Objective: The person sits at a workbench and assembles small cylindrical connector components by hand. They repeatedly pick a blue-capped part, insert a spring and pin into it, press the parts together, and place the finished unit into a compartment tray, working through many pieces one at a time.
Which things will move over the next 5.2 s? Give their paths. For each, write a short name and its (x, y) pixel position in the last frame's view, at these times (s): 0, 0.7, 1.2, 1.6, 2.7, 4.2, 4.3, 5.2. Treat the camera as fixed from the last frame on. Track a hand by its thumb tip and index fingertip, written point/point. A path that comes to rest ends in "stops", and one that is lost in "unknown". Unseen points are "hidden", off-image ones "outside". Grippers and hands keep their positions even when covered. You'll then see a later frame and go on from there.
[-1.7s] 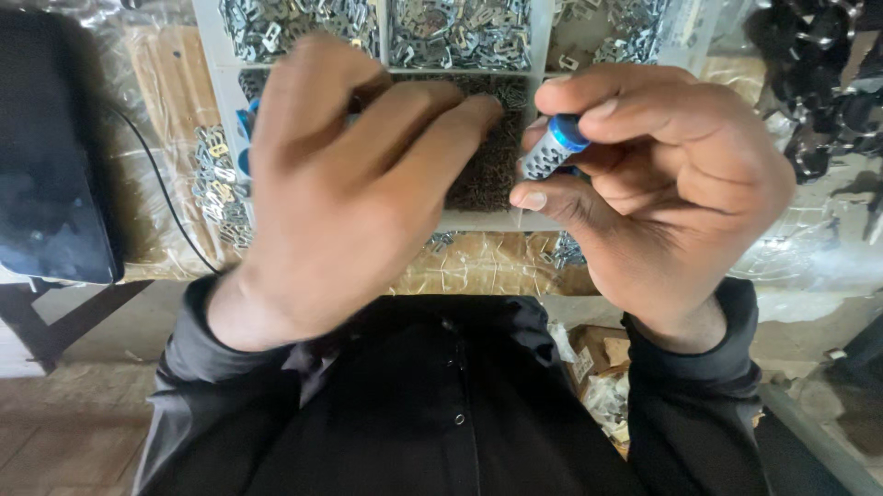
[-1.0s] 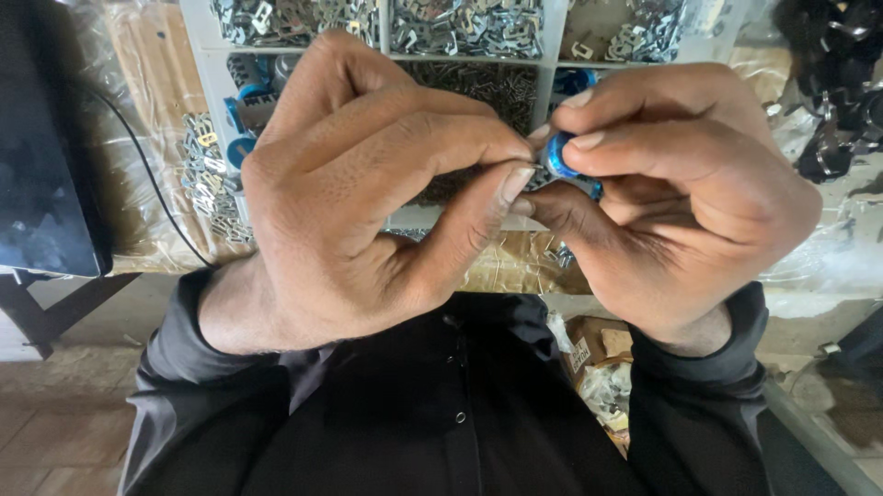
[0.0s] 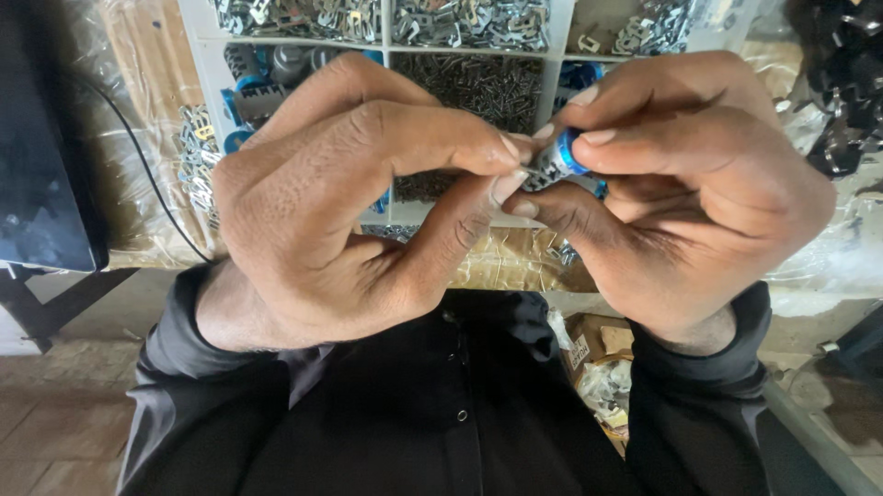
grey lock cylinder with blue cap: (555, 160) (567, 124) (560, 143) (555, 159) (588, 125) (600, 364) (545, 367) (699, 280)
left hand: (495, 166)/(491, 150) (530, 136)/(520, 99) (482, 161)/(506, 148) (483, 183)/(496, 163) (480, 106)/(493, 76) (560, 241)/(607, 209) (580, 259)/(627, 228) (572, 283)/(585, 274)
right hand: (545, 203)/(598, 140) (548, 162)/(597, 90) (556, 168)/(596, 116) (543, 175)/(580, 146) (563, 163)/(631, 93) (575, 382)/(623, 363) (532, 384)/(574, 367) (655, 306)/(723, 303)

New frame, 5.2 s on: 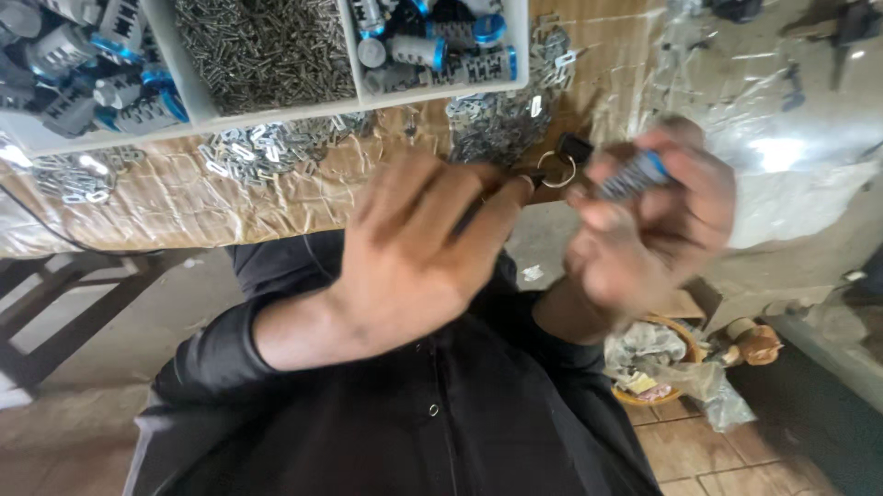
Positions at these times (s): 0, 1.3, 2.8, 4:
grey lock cylinder with blue cap: (635, 176) (397, 283) (406, 303) (482, 298)
pair of black-headed keys on a ring: (555, 164) (532, 158) stops
left hand: (493, 205)/(499, 188) (336, 266)/(320, 255) (328, 231)/(319, 206) (391, 258)/(383, 239)
right hand: (598, 219)/(662, 195) (400, 316)/(408, 260) (405, 337)/(413, 276) (472, 331)/(498, 280)

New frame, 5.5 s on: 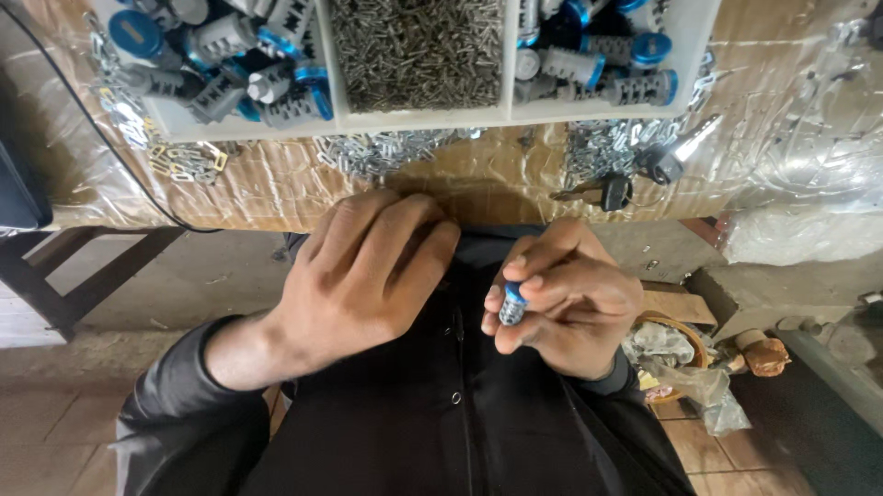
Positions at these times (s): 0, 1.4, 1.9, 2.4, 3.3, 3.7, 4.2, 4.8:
grey lock cylinder with blue cap: (512, 304) (389, 295) (456, 297) (428, 302) (472, 339) (582, 309) (508, 290) (692, 285)
pair of black-headed keys on a ring: (642, 178) (642, 178) (642, 178) (642, 178) (642, 178) (642, 178) (642, 178) (658, 170)
left hand: (432, 244)/(446, 223) (364, 305)/(350, 256) (334, 224)/(266, 161) (316, 257)/(319, 251) (458, 355)/(480, 306) (544, 247)/(568, 190) (478, 299)/(465, 287) (584, 208)/(614, 191)
right hand: (505, 334)/(525, 285) (400, 341)/(395, 283) (450, 334)/(465, 274) (430, 336)/(441, 284) (475, 363)/(478, 313) (572, 342)/(598, 294) (506, 324)/(525, 269) (686, 298)/(713, 277)

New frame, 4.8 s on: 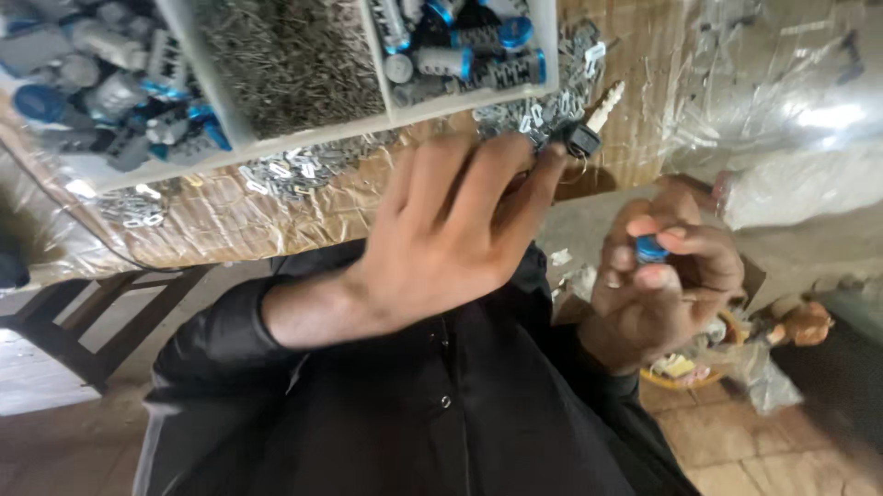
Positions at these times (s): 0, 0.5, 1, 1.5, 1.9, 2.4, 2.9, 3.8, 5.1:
grey lock cylinder with blue cap: (648, 252) (401, 298) (29, 84) hidden hidden hidden hidden hidden hidden
grey lock cylinder with blue cap: hidden hidden hidden outside outside outside (374, 13) outside outside
pair of black-headed keys on a ring: (577, 143) (310, 347) hidden hidden hidden hidden hidden hidden hidden
left hand: (516, 192)/(535, 170) (350, 328)/(324, 312) (139, 189)/(116, 181) (283, 50)/(273, 25) (281, 41)/(261, 14) (315, 28)/outside (303, 44)/(250, 5) (336, 60)/(280, 46) (327, 45)/outside
right hand: (645, 266)/(667, 241) (422, 294)/(406, 264) (426, 103)/(432, 49) outside (371, 40)/outside (371, 15)/outside (375, 37)/outside (399, 22)/outside (418, 13)/outside

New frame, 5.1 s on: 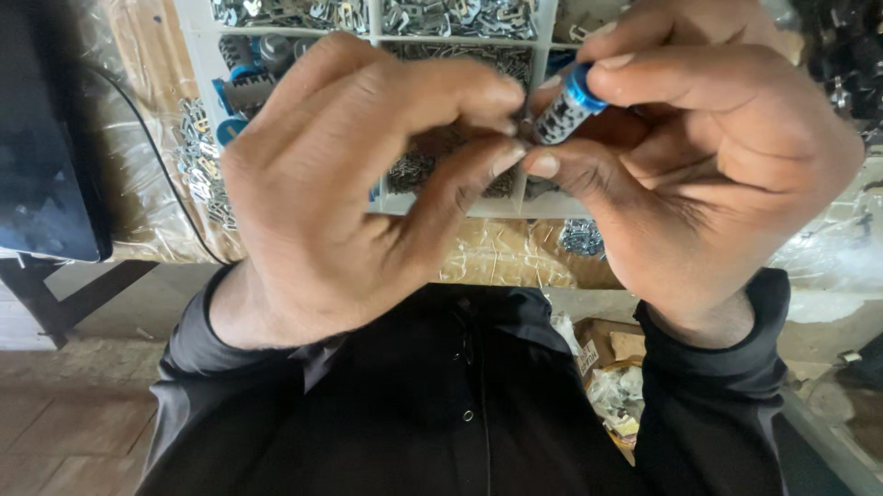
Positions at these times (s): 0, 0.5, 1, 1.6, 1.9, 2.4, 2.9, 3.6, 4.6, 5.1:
grey lock cylinder with blue cap: (568, 106) (547, 135) (546, 140) (552, 146) (533, 164) (562, 105) (571, 103) (555, 135) (500, 161) (665, 350)
left hand: (488, 153)/(477, 123) (490, 147)/(453, 116) (484, 149)/(452, 123) (475, 150)/(441, 151) (512, 165)/(464, 134) (476, 154)/(472, 133) (501, 112)/(480, 97) (525, 159)/(495, 129) (500, 177)/(472, 140) (759, 188)/(803, 140)
right hand: (562, 140)/(613, 60) (538, 171)/(573, 115) (543, 183)/(577, 127) (546, 181)/(583, 124) (541, 174)/(577, 128) (565, 130)/(611, 67) (565, 132)/(622, 69) (540, 160)/(585, 110) (504, 171)/(526, 139) (643, 368)/(697, 358)

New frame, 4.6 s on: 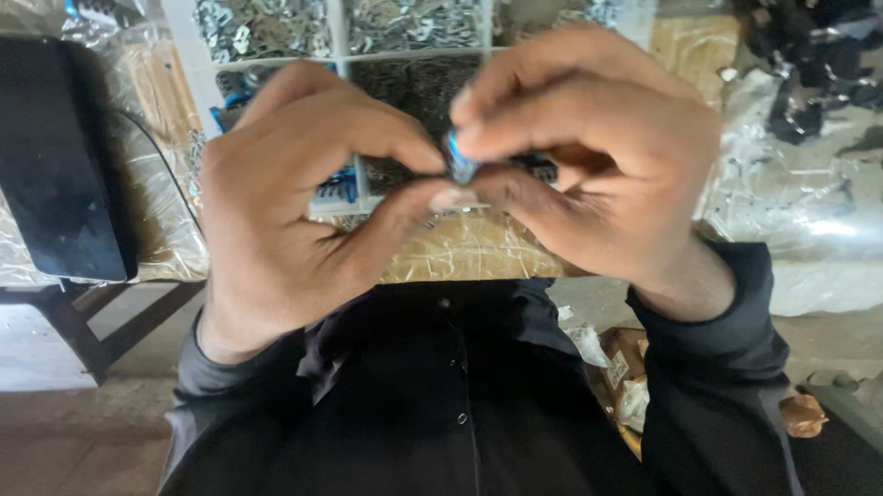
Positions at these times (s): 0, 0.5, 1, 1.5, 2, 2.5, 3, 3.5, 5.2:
grey lock cylinder with blue cap: (461, 156) (658, 334) (591, 339) (701, 351) (697, 266) (524, 337) (403, 351) (444, 322) (424, 334)
pair of black-headed keys on a ring: hidden hidden hidden (578, 360) (624, 238) stops
left hand: (460, 169)/(430, 138) (710, 161)/(745, 113) (591, 233)/(619, 189) (543, 356)/(555, 328) (499, 296)/(515, 277) (340, 299)/(354, 281) (335, 277)/(303, 228) (289, 289)/(280, 297) (326, 295)/(322, 294)
right hand: (468, 166)/(478, 133) (641, 355)/(690, 339) (567, 358)/(608, 338) (675, 377)/(747, 356) (659, 286)/(729, 262) (511, 368)/(535, 319) (407, 373)/(403, 329) (433, 350)/(443, 298) (428, 362)/(427, 317)

